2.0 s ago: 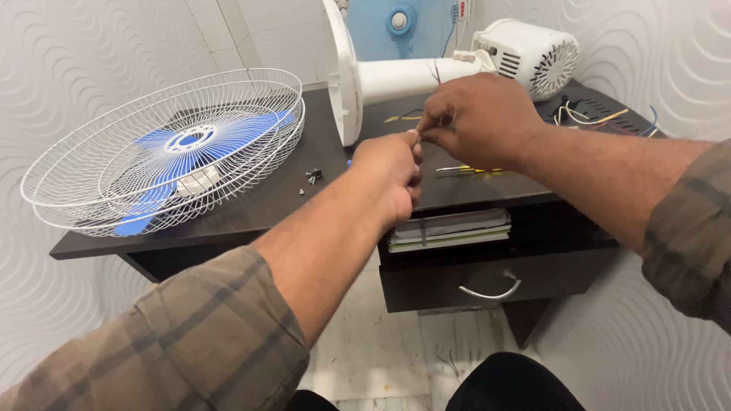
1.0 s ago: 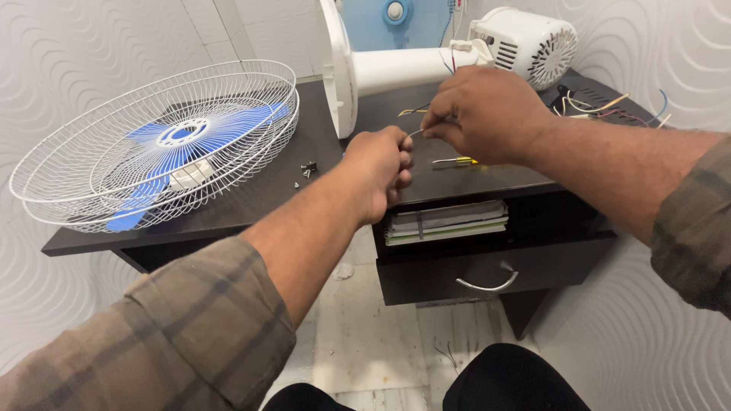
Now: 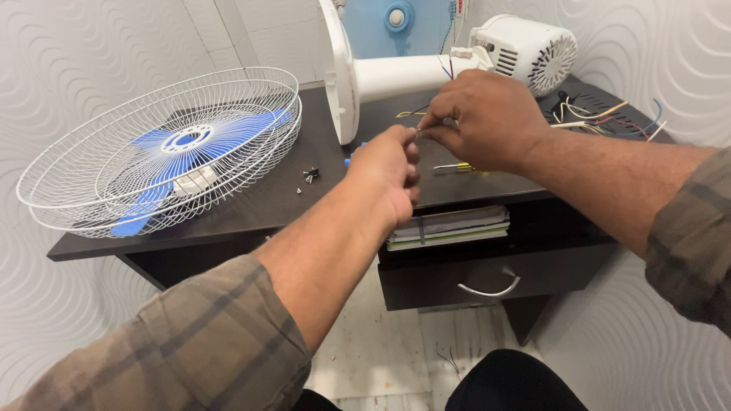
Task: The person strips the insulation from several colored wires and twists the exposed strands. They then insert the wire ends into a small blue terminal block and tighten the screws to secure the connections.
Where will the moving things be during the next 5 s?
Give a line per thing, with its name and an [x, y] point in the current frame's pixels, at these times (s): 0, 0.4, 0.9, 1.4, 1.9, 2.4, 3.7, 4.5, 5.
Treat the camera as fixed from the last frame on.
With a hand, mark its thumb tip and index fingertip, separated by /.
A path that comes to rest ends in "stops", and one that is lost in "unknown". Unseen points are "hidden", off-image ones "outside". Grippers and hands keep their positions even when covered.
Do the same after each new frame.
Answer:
left hand: [413, 131]/[410, 144] [408, 153]/[393, 134] [412, 140]/[408, 146] [405, 147]/[406, 154] [420, 128]/[415, 135] [432, 137]/[421, 145] [423, 134]/[414, 138] [416, 140]/[415, 153] [412, 154]/[407, 143]

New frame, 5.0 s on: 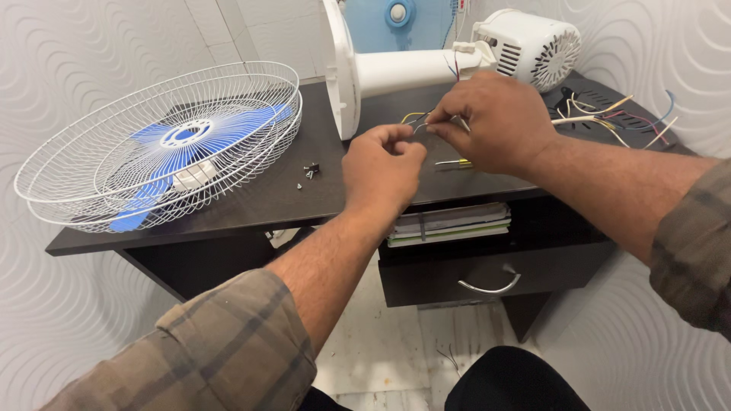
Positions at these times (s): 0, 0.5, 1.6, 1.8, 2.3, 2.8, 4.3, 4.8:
left hand: [413, 151]/[408, 140] [422, 141]/[416, 119] [411, 131]/[408, 143] [423, 139]/[408, 133] [417, 136]/[416, 140] [428, 139]/[421, 136] [423, 142]/[420, 128] [421, 136]/[416, 135]

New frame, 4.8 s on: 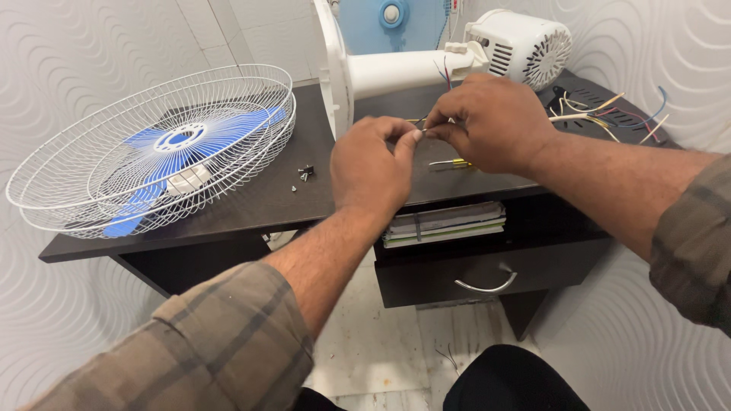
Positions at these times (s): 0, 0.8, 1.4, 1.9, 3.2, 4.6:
white cable with colored wires: [555, 119] [552, 122] [546, 123] [516, 116] [504, 117] [507, 116]
left hand: [415, 135]/[410, 134] [405, 134]/[415, 152] [406, 143]/[412, 152] [389, 156]/[389, 167] [403, 161]/[402, 168] [402, 165]/[400, 157]
right hand: [431, 136]/[437, 126] [426, 136]/[434, 129] [427, 146]/[431, 138] [420, 161]/[429, 145] [417, 164]/[414, 165] [418, 158]/[419, 165]

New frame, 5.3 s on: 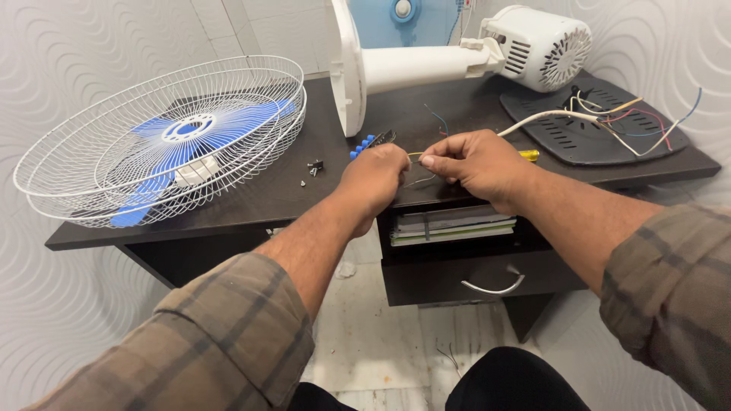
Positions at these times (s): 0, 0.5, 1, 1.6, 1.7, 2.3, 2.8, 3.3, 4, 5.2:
left hand: [401, 160]/[408, 171] [409, 147]/[409, 153] [393, 149]/[395, 148] [411, 164]/[407, 159] [410, 160]/[406, 163] [410, 150]/[407, 165] [392, 122]/[403, 163] [414, 154]/[417, 169] [415, 141]/[404, 166] [416, 142]/[409, 169]

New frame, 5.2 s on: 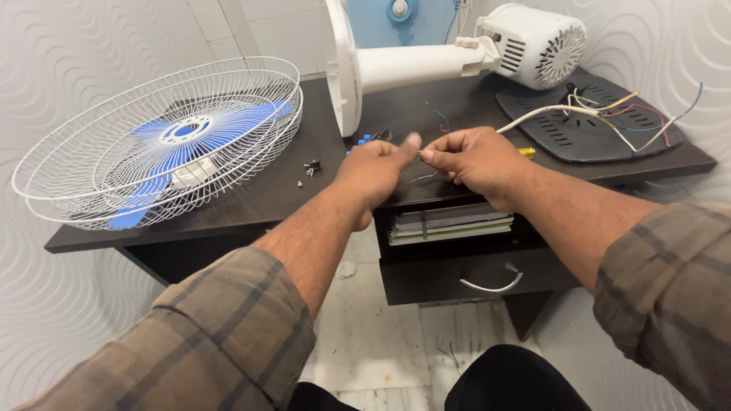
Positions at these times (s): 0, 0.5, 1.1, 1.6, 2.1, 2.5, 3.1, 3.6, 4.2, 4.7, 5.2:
left hand: [412, 141]/[405, 168] [404, 154]/[407, 171] [386, 150]/[399, 170] [413, 157]/[409, 176] [397, 151]/[403, 173] [413, 148]/[403, 168] [405, 156]/[408, 174] [418, 144]/[411, 166] [403, 155]/[410, 175] [417, 146]/[410, 170] [405, 152]/[411, 175]

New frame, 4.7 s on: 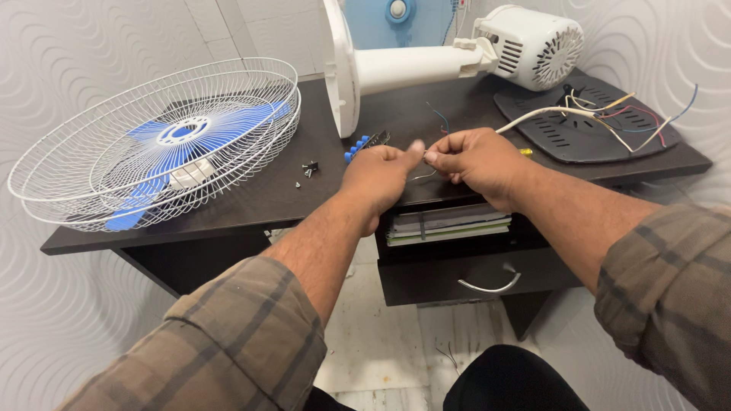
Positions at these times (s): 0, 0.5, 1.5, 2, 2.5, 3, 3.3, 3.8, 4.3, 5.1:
left hand: [417, 147]/[411, 171] [406, 154]/[411, 177] [404, 154]/[410, 176] [393, 147]/[402, 177] [411, 157]/[411, 172] [402, 149]/[409, 175] [390, 141]/[401, 170] [428, 183]/[423, 178] [421, 176]/[414, 182] [410, 166]/[411, 177]
right hand: [428, 160]/[428, 167] [424, 161]/[426, 166] [425, 162]/[426, 169] [428, 160]/[429, 165] [427, 161]/[428, 167] [427, 162]/[428, 166] [431, 157]/[432, 162] [434, 150]/[432, 155] [429, 177]/[419, 149] [430, 170]/[426, 159]

